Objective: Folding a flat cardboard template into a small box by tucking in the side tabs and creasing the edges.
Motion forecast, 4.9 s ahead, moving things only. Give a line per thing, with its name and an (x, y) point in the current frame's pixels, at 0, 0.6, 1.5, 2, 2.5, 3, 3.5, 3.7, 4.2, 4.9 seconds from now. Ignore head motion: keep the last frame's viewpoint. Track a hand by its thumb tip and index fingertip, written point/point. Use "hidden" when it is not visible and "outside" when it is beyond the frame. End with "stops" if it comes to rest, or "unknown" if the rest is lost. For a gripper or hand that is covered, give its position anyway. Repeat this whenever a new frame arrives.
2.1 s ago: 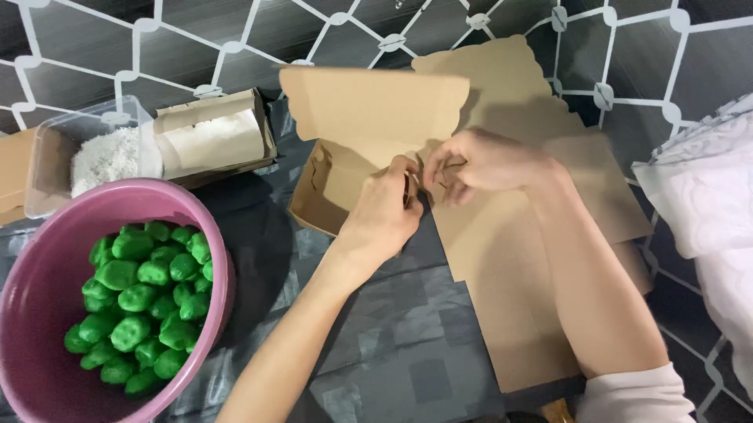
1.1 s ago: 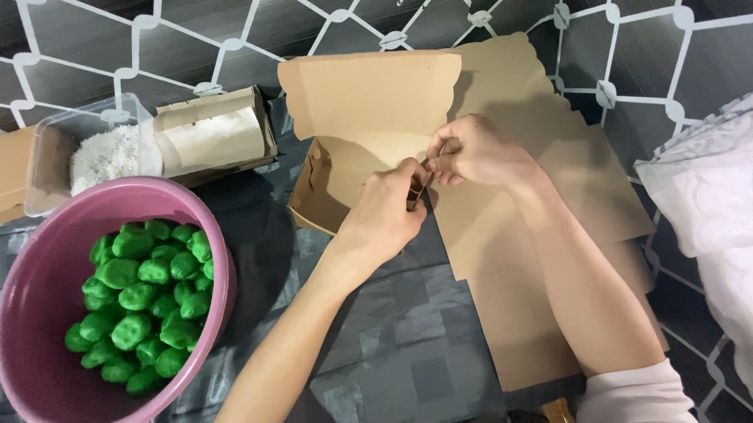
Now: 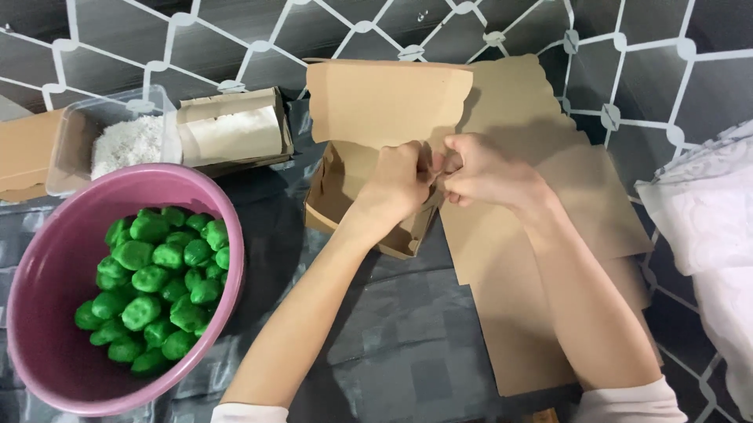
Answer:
brown cardboard box with scalloped lid: (379, 155) (374, 149) (380, 154) (382, 176) (382, 157) (381, 153) (377, 155) (378, 163) stops
left hand: (429, 174)/(428, 171) (414, 172)/(408, 156) (406, 185)/(384, 180) (422, 230)/(428, 231) (403, 179)/(413, 172) (417, 178)/(425, 168) (416, 172)/(427, 144) (414, 167)/(422, 157) (421, 170)/(425, 162) (418, 175)/(422, 167)
right hand: (445, 185)/(438, 170) (442, 187)/(436, 178) (429, 157)/(455, 127) (442, 160)/(468, 173) (435, 166)/(445, 125) (454, 163)/(445, 124) (456, 166)/(441, 121) (449, 165)/(442, 123) (454, 158)/(451, 124) (452, 170)/(449, 133)

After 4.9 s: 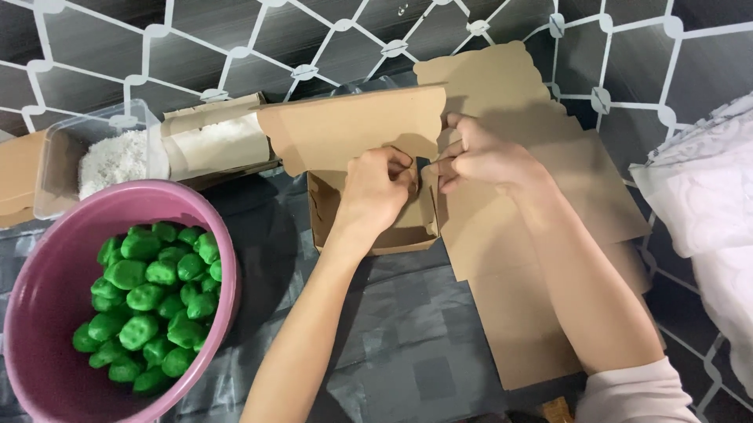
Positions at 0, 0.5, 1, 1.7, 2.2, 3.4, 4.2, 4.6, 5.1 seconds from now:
brown cardboard box with scalloped lid: (367, 168) (366, 172) (368, 171) (368, 169) (366, 168) (372, 167) (383, 165) stops
left hand: (407, 174)/(411, 164) (411, 179)/(420, 174) (410, 174)/(417, 178) (404, 178)/(416, 183) (406, 175)/(414, 183) (416, 170)/(426, 172) (426, 169)/(429, 174) (429, 178)/(434, 168) (390, 165)/(402, 152)
right hand: (442, 165)/(437, 128) (428, 169)/(422, 133) (425, 178)/(421, 146) (426, 179)/(425, 147) (425, 169)/(427, 142) (443, 174)/(436, 128) (434, 160)/(452, 141) (429, 161)/(449, 145) (435, 163)/(454, 171)

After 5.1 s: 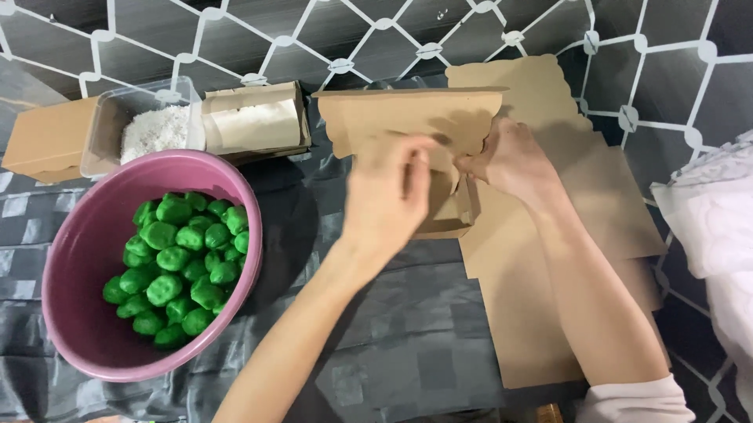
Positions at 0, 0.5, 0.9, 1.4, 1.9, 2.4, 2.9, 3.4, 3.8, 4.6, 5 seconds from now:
left hand: (418, 155)/(430, 143) (359, 168)/(342, 196) (351, 165)/(343, 179) (395, 179)/(372, 171) (469, 222)/(449, 188) (343, 144)/(332, 139) (345, 200)/(348, 205) (345, 219)/(348, 223) (348, 208)/(354, 212) (341, 114)/(315, 121) (321, 84)/(322, 82)
right hand: (458, 162)/(476, 171) (451, 161)/(475, 159) (439, 161)/(453, 161) (428, 140)/(448, 131) (433, 168)/(457, 162) (483, 154)/(474, 145) (437, 172)/(464, 198) (453, 208)/(441, 203) (442, 207)/(440, 191) (474, 152)/(491, 166) (487, 82)/(479, 73)

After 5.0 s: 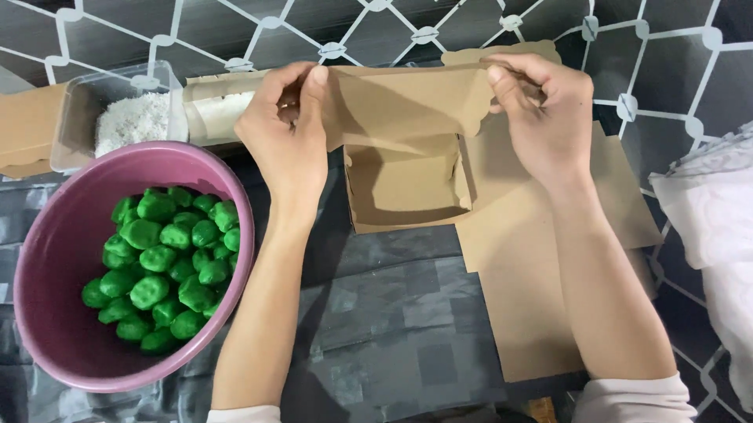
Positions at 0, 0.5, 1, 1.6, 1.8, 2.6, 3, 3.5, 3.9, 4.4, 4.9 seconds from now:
brown cardboard box with scalloped lid: (407, 141) (402, 145) (404, 144) (402, 136) (403, 136) (403, 135) (399, 132) (407, 141) (414, 144) (422, 132) (422, 109)
left hand: (318, 71)/(319, 68) (334, 90)/(333, 65) (340, 93)/(339, 85) (329, 82)/(323, 62) (328, 83)/(325, 59) (325, 81)/(320, 71) (330, 86)/(326, 65) (338, 96)/(341, 77) (363, 114)/(355, 107) (352, 94)/(356, 83) (339, 93)/(352, 87)
right hand: (495, 69)/(486, 60) (471, 62)/(459, 35) (395, 64)/(375, 59) (384, 59)/(367, 43) (382, 58)/(372, 50) (387, 46)/(383, 64) (375, 49)/(362, 54) (340, 65)/(361, 76) (358, 91)/(360, 100) (365, 105)/(368, 105) (372, 104)/(379, 102)

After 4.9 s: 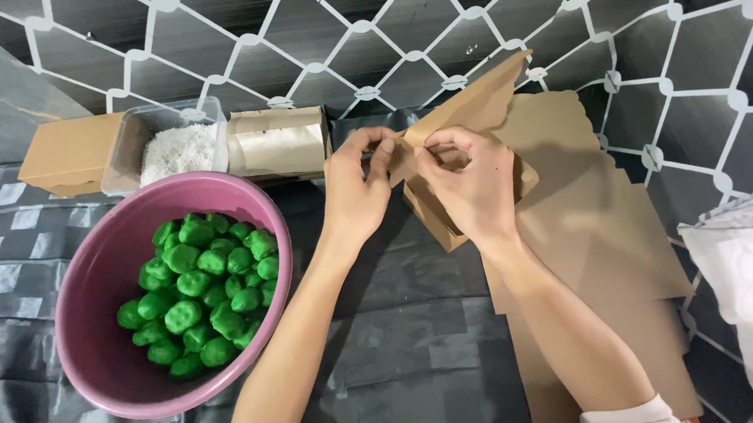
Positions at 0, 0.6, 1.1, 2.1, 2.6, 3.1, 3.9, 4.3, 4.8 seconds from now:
brown cardboard box with scalloped lid: (465, 159) (471, 162) (471, 161) (479, 159) (477, 154) (476, 154) (486, 188) stops
left hand: (386, 139)/(397, 134) (395, 139)/(406, 134) (394, 139)/(403, 134) (403, 139)/(409, 132) (417, 159)/(408, 127) (405, 167)/(406, 141) (427, 176)/(426, 149) (438, 172)/(426, 134) (434, 177)/(428, 145)
right hand: (416, 151)/(421, 148) (424, 151)/(426, 148) (421, 146)/(419, 146) (422, 144)/(428, 140) (430, 136)/(430, 133) (422, 143)/(425, 138) (470, 104)/(474, 109) (458, 128)/(429, 119) (440, 135)/(436, 149)

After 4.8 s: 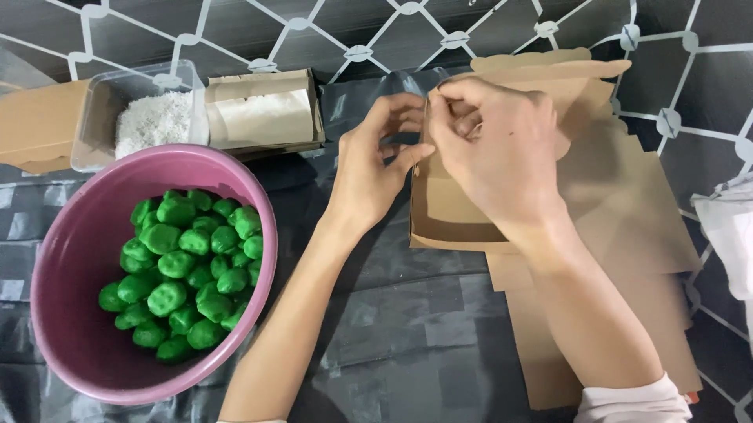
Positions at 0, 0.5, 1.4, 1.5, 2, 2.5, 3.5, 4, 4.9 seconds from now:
brown cardboard box with scalloped lid: (488, 159) (492, 160) (496, 154) (497, 154) (496, 145) (493, 151) (491, 136) (494, 145) (502, 139)
left hand: (431, 147)/(424, 110) (422, 123)/(424, 110) (422, 122)/(423, 110) (419, 123)/(421, 110) (422, 126)/(423, 111) (415, 123)/(416, 102) (415, 121)/(409, 91) (413, 122)/(428, 81) (433, 125)/(428, 80)
right hand: (437, 98)/(433, 114) (450, 112)/(444, 127) (438, 116)/(444, 110) (436, 119)/(443, 111) (429, 122)/(436, 118) (433, 114)/(430, 111) (429, 112)/(425, 106) (424, 110)/(425, 105) (436, 102)/(435, 94)

